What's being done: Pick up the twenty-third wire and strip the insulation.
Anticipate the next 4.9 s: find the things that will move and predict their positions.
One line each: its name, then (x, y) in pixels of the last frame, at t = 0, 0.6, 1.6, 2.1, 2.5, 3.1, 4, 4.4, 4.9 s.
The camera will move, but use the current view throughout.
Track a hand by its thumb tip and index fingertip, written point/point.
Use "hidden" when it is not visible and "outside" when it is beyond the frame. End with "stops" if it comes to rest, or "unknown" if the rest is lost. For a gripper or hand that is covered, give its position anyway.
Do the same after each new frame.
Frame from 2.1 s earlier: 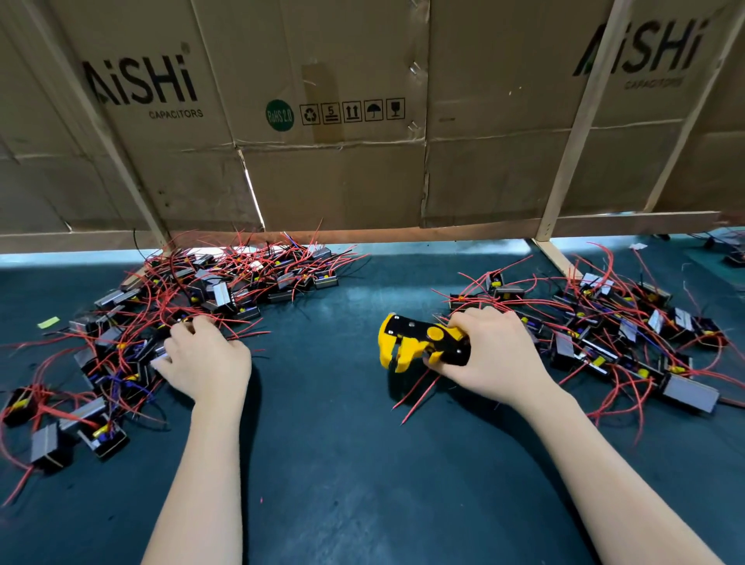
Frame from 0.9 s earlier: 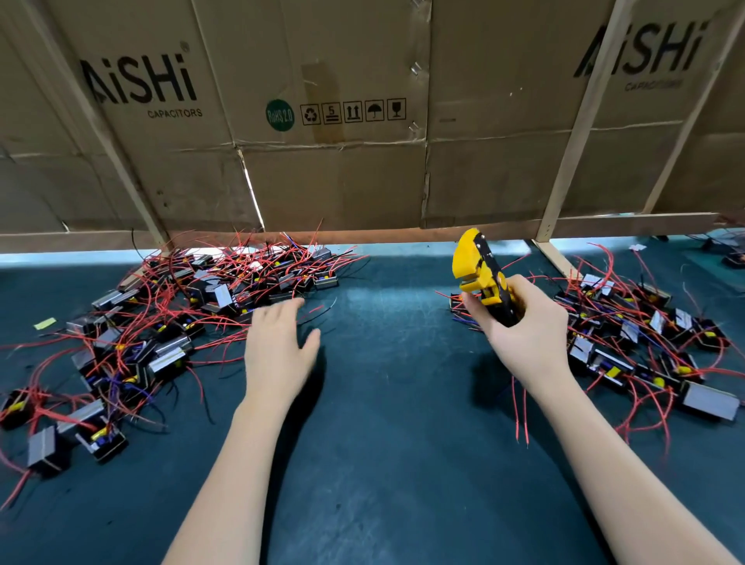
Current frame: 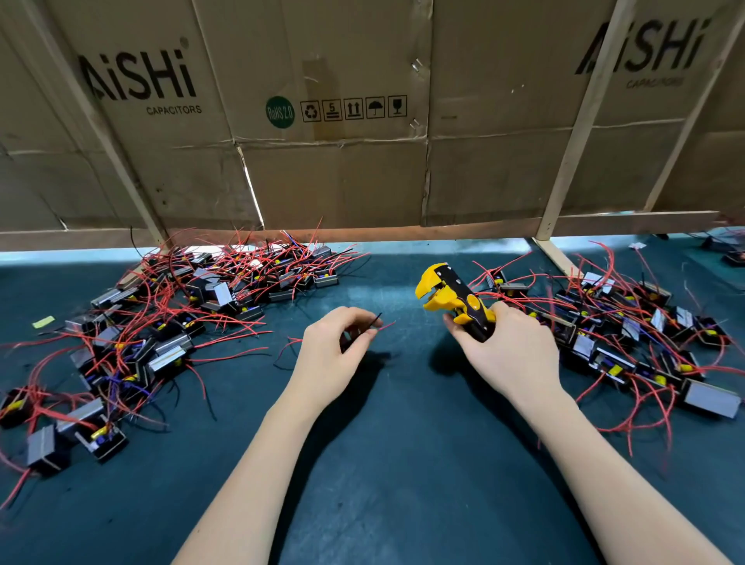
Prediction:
yellow and black wire stripper: (459, 302) (443, 317) (458, 310) (447, 311) (444, 314) (446, 315) (442, 319) (442, 317) (462, 302)
small black module with red wires: (350, 337) (360, 343) (362, 347) (370, 357) stops
left hand: (371, 334)/(377, 329) (391, 331)/(394, 337) (396, 343)/(390, 340) (401, 339)/(411, 357) (404, 345)/(412, 356) (399, 355)/(403, 367) (394, 342)/(398, 359) (395, 341)/(397, 359) (398, 351)/(400, 365)
right hand: (448, 316)/(486, 332) (444, 339)/(489, 329) (460, 331)/(500, 320) (450, 334)/(490, 320) (452, 339)/(491, 318) (455, 340)/(491, 320) (452, 340)/(485, 337) (447, 333)/(481, 339) (465, 327)/(499, 313)

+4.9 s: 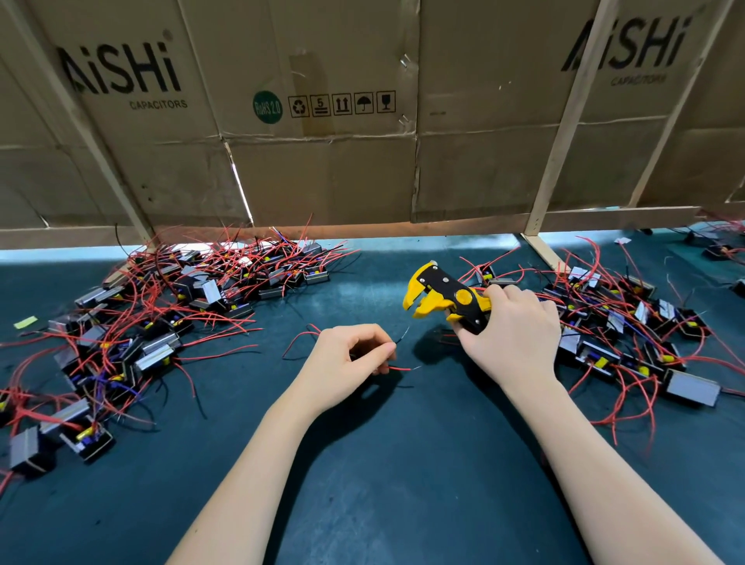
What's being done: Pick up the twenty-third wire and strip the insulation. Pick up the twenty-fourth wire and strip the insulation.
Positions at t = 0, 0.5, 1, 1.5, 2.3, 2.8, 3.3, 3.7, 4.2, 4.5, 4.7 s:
yellow and black wire stripper: (452, 297) (481, 281) (509, 256) (439, 318) (510, 259) (515, 261) (509, 269) (469, 288) (435, 295) (444, 293) (449, 296)
small black module with red wires: (361, 352) (349, 351) (449, 332) hidden hidden hidden hidden hidden hidden hidden hidden
small black module with red wires: (158, 352) (158, 352) (158, 352) (158, 352) (152, 345) (363, 360) (355, 362) (358, 369) (380, 355) (367, 349) (363, 349)
left hand: (388, 347)/(391, 360) (355, 360)/(358, 341) (304, 316)/(301, 289) (226, 341)/(217, 327) (196, 361)/(173, 343) (368, 346)/(370, 345) (359, 326)/(360, 327) (354, 335)/(335, 310) (370, 348)/(379, 333) (382, 345)/(385, 329) (380, 339)/(389, 331)
right hand: (455, 322)/(488, 308) (474, 295)/(503, 305) (481, 272)/(507, 291) (433, 335)/(473, 335) (479, 271)/(493, 294) (478, 271)/(486, 295) (473, 276)/(474, 298) (436, 293)/(430, 326) (410, 315)/(430, 338) (419, 310)/(422, 335) (427, 315)/(415, 331)

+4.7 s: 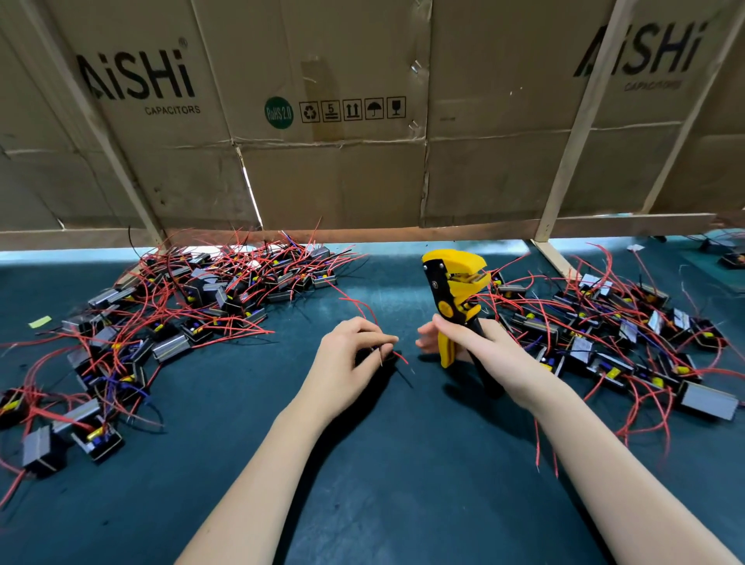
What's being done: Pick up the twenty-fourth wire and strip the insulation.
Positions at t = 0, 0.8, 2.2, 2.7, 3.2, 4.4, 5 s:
yellow and black wire stripper: (458, 303) (446, 311) (436, 321) (439, 329) (459, 308) stops
small black module with red wires: (370, 355) (363, 354) (366, 356) (369, 358) hidden (364, 376) (360, 349)
left hand: (388, 345)/(397, 337) (385, 336)/(395, 345) (393, 342)/(396, 364) (391, 347)/(397, 367) (387, 349)/(387, 359) (389, 397)/(390, 391) (386, 347)/(389, 352)
right hand: (435, 322)/(422, 337) (452, 334)/(492, 318) (448, 342)/(486, 324) (448, 342)/(489, 347) (465, 330)/(504, 318) (469, 324)/(508, 320) (473, 332)/(511, 321)

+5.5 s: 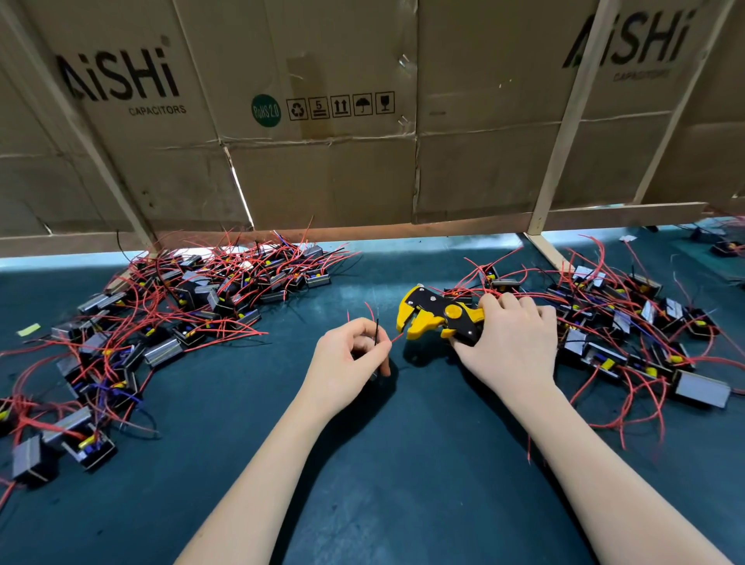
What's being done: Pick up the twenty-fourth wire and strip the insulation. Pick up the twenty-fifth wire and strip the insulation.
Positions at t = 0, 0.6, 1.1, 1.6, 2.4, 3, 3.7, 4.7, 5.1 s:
yellow and black wire stripper: (442, 316) (436, 325) (471, 290) (473, 287) (452, 314) (456, 321) (462, 292) (490, 348) (480, 305)
small black module with red wires: (368, 361) (377, 372) (393, 374) (457, 378) (473, 390) (478, 382) (471, 395) (451, 402) hidden
small black module with red wires: hidden hidden hidden hidden (326, 341) (342, 358) (357, 377) (386, 358) (390, 358)
left hand: (384, 343)/(384, 351) (387, 346)/(388, 353) (403, 357)/(392, 354) (233, 333)/(211, 309) (347, 326)/(355, 314) (358, 318)/(362, 325) (365, 314)/(371, 326) (366, 367)/(391, 347) (383, 358)/(385, 342)
right hand: (451, 339)/(488, 319) (446, 338)/(483, 339) (476, 314)/(508, 295) (454, 313)/(482, 309) (441, 351)/(468, 334) (459, 335)/(489, 315) (457, 312)/(485, 314) (485, 392)/(462, 402) (460, 329)/(474, 352)

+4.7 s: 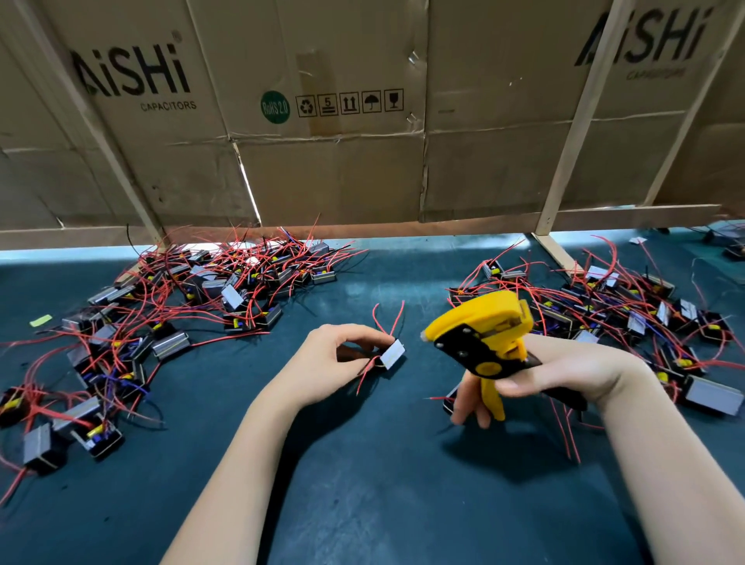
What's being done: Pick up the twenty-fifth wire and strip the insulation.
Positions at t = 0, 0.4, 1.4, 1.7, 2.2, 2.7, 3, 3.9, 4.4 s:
yellow and black wire stripper: (495, 347) (485, 305) (471, 299) (453, 306) (438, 312) (433, 319) (435, 326) (450, 316) (452, 313)
small black module with red wires: (390, 355) (394, 355) (378, 358) (372, 356) (377, 374) (378, 380) (377, 385) (366, 394) (367, 373)
left hand: (370, 364)/(396, 345) (387, 355)/(390, 340) (390, 345)/(393, 346) (385, 337)/(388, 340) (385, 346)/(385, 354) (388, 352)/(386, 360) (387, 353)/(386, 363) (390, 358)/(392, 387) (393, 345)/(394, 364)
right hand: (489, 391)/(466, 401) (465, 328)/(478, 351) (440, 306)/(443, 346) (447, 322)/(489, 329) (455, 341)/(492, 319) (444, 343)/(479, 327) (442, 342)/(480, 336) (456, 338)/(495, 322) (462, 337)/(498, 321)

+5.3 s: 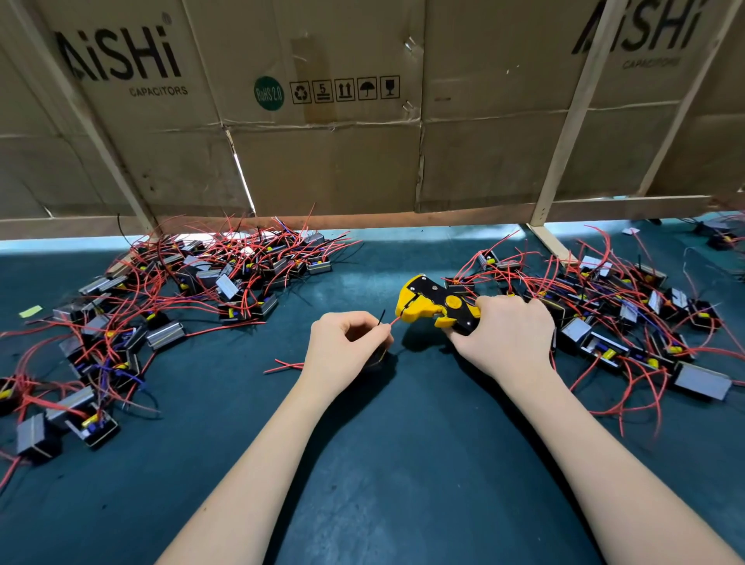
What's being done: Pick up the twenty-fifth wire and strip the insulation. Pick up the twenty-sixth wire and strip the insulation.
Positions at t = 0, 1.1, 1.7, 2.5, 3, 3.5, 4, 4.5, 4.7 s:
yellow and black wire stripper: (441, 306) (420, 325) (458, 300) (502, 268) (489, 266) (450, 291) (495, 285) (421, 314) (442, 302)
small black module with red wires: (372, 353) hidden (447, 354) (495, 318) hidden hidden hidden hidden hidden
small black module with red wires: (267, 306) (269, 306) (370, 330) (362, 328) (369, 334) (367, 341) (353, 330) (359, 340) (356, 342)
left hand: (385, 328)/(388, 345) (257, 324)/(255, 310) (358, 331)/(358, 331) (329, 307)/(325, 322) (339, 302)/(353, 305) (361, 315)/(362, 295) (330, 329)/(348, 309) (362, 320)/(361, 309) (358, 317)/(363, 322)
right hand: (440, 320)/(478, 326) (414, 345)/(449, 331) (450, 327)/(476, 329) (510, 294)/(534, 290) (442, 285)/(447, 296) (425, 310)/(416, 330) (453, 284)/(449, 326) (404, 345)/(430, 352) (426, 318)/(461, 328)

